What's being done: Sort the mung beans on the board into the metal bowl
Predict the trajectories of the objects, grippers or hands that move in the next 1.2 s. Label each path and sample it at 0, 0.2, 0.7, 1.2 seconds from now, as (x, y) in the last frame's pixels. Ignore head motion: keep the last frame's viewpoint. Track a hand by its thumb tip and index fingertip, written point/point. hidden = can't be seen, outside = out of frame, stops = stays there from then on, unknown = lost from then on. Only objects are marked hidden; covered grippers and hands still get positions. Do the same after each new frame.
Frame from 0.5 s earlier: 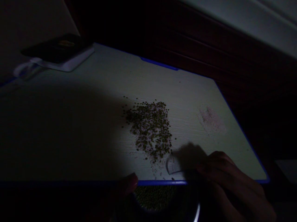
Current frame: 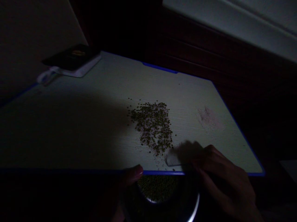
clear plastic scraper: (176, 160) (180, 150) (182, 142) (184, 141)
left hand: (128, 166)/(136, 158) (136, 159)/(142, 150) (142, 168)/(144, 159) (141, 164)/(143, 158)
right hand: (199, 173)/(193, 168) (200, 160)/(196, 153) (198, 152)/(195, 141) (198, 149)/(196, 137)

